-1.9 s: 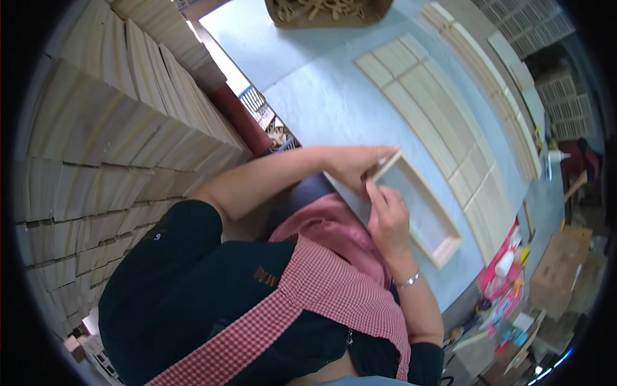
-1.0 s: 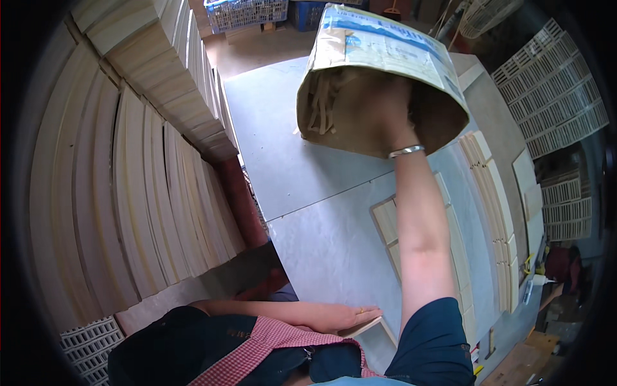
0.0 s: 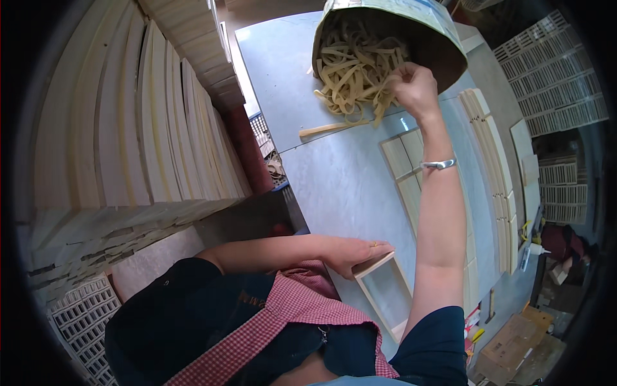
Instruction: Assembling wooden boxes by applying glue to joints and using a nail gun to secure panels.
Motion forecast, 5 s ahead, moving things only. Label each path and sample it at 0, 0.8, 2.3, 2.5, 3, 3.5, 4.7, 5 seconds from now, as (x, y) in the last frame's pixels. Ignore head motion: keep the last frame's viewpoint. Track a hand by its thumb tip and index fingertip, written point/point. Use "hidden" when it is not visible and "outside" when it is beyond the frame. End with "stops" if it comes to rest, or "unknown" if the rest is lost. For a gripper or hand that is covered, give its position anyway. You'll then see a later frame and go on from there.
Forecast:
rectangular wooden box frame: (386, 294) (386, 275) (386, 277) (387, 274) (386, 280) (385, 284) (394, 282) (394, 282)
bunch of tan rubber bands: (357, 73) (349, 123) stops
left hand: (352, 276)/(391, 248) (348, 263)/(391, 230) (343, 255)/(385, 229) (352, 258)/(377, 236) (357, 249)/(353, 253) (353, 260)/(360, 243) (342, 227)/(337, 238) (347, 234)/(339, 251)
right hand: (398, 81)/(398, 76) (416, 227)/(417, 228) (401, 324)/(421, 314) (399, 325)/(419, 316) (398, 324)/(418, 314) (400, 333)/(404, 325) (456, 327)/(458, 335) (463, 336)/(460, 342)

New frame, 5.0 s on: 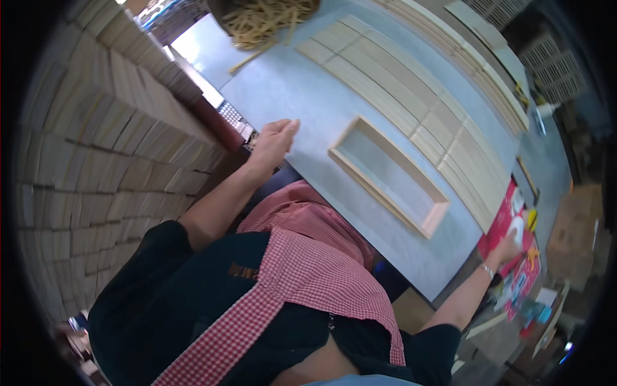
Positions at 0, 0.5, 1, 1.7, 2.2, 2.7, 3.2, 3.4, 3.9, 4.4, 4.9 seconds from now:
white glue bottle with red nozzle: (516, 230) (432, 204) (369, 180) (387, 151) (414, 178) (447, 225) (458, 248) (450, 262) (414, 259) (365, 201) (408, 255)
left hand: (292, 120)/(292, 139) (295, 129)/(291, 134) (282, 140)/(281, 129) (283, 140)/(280, 129) (283, 139)/(281, 127) (281, 137)/(278, 125) stops
right hand: (516, 228)/(516, 238) (446, 215)/(459, 208) (369, 195)/(403, 175) (382, 161)/(413, 145) (407, 185)/(436, 175) (439, 229)/(467, 227) (450, 251)/(475, 253) (443, 264)/(468, 266) (403, 264)/(436, 263) (358, 209)/(394, 197) (400, 258)/(433, 258)

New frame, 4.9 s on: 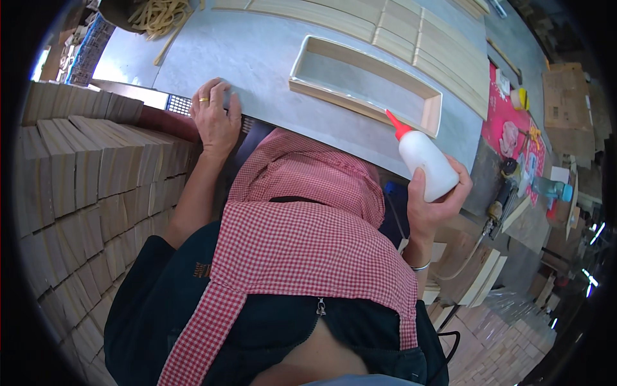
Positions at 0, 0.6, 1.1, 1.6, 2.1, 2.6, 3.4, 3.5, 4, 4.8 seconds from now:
white glue bottle with red nozzle: (426, 164) (467, 186) (510, 116) (507, 115) stops
striped wooden panel: hidden hidden hidden (435, 249) (424, 240) (422, 235) (508, 256) (525, 188) (370, 79) (362, 80)
left hand: (234, 97)/(228, 87) (229, 97)/(225, 85) (215, 99)/(214, 89) (200, 87)/(199, 77) (209, 87)/(207, 74) (209, 89)/(207, 76) (245, 76)/(244, 59) (262, 85)/(260, 67) (292, 88)/(286, 73) (289, 85)/(286, 77)
right hand: (417, 172)/(451, 159) (462, 189)/(486, 190) (497, 114)/(507, 124) (441, 259)/(437, 258) (398, 232)/(406, 248) (397, 232)/(403, 246) (473, 253)/(483, 251) (478, 224)/(498, 213) (431, 132)/(431, 69) (416, 127)/(413, 75)

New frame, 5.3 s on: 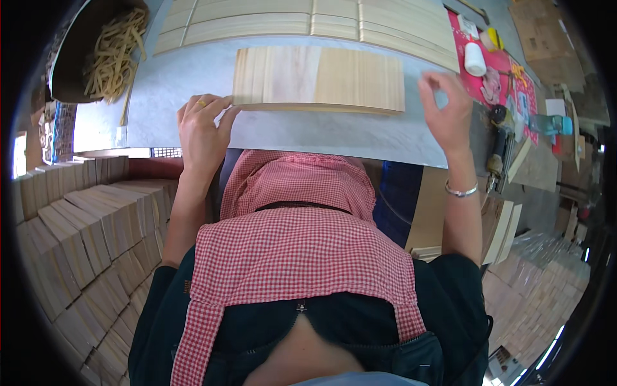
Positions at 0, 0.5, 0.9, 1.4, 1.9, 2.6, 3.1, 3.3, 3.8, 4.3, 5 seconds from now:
yellow pneumatic nail gun: (500, 137) (500, 137) (500, 137) (500, 137) (500, 137) (500, 137) (500, 137) (500, 137) (500, 137) (499, 139) (462, 146)
left hand: (236, 109)/(231, 101) (232, 110)/(226, 103) (231, 105)/(225, 91) (366, 118)/(360, 89) (367, 117)/(362, 89) (367, 115)/(363, 90) (369, 115)/(365, 92) (373, 115)/(366, 92) (374, 111)/(365, 90) (375, 111)/(367, 92) (388, 108)/(388, 80)
right hand: (415, 92)/(418, 74) (405, 116)/(405, 114) (407, 106)/(407, 101) (389, 78)/(393, 74) (390, 78)/(393, 72) (394, 104)/(397, 95) (393, 123)/(396, 121) (394, 122)/(397, 124) (429, 122)/(436, 113) (491, 142)/(500, 146) (449, 161)/(454, 160)

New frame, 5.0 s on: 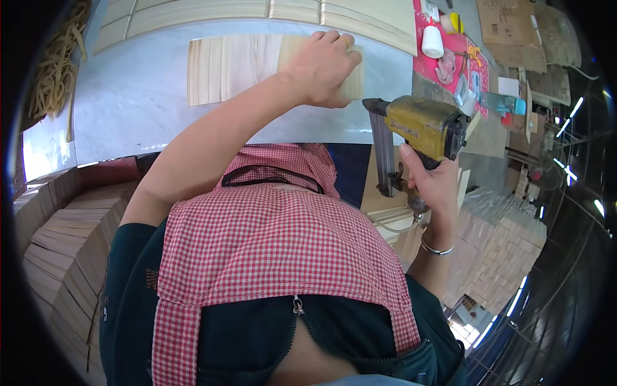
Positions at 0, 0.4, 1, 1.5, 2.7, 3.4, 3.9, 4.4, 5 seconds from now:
striped wooden panel: (274, 68) (276, 68) (275, 70) (276, 71) (276, 74) (304, 62) (311, 61) (302, 60) (304, 56)
yellow pneumatic nail gun: (419, 133) (415, 129) (417, 100) (418, 90) (417, 59) (405, 112) (395, 113) (394, 109) (299, 113)
left hand: (344, 92)/(346, 64) (346, 91)/(349, 61) (345, 95)/(347, 64) (343, 95)/(346, 61) (336, 98)/(335, 61) (249, 88)/(256, 32) (255, 87)/(264, 33) (250, 93)/(262, 32) (255, 95)/(265, 30)
right hand: (407, 147)/(410, 144) (398, 142)/(402, 144) (401, 119)/(404, 124) (406, 111)/(410, 117) (404, 81)/(409, 93) (395, 129)/(402, 131) (382, 133)/(390, 135) (380, 132)/(391, 132) (310, 146)/(326, 131)

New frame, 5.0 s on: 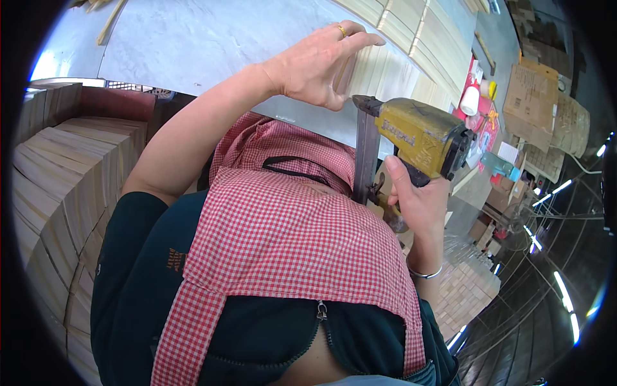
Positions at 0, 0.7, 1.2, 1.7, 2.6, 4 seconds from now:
striped wooden panel: (400, 82) (396, 70) (389, 67) (380, 76) (387, 85) (398, 94)
yellow pneumatic nail gun: (416, 140) (426, 109) (427, 105) (442, 76) (475, 114) (480, 149)
left hand: (335, 90)/(380, 42) (336, 95)/(366, 24) (343, 101)/(349, 28) (350, 98)/(340, 30) (384, 117)/(404, 83) (388, 115)/(396, 87)
right hand: (389, 162)/(399, 152) (399, 131)/(410, 119) (405, 129)/(415, 119) (420, 95)/(429, 92) (459, 126)/(462, 129) (465, 157)/(470, 156)

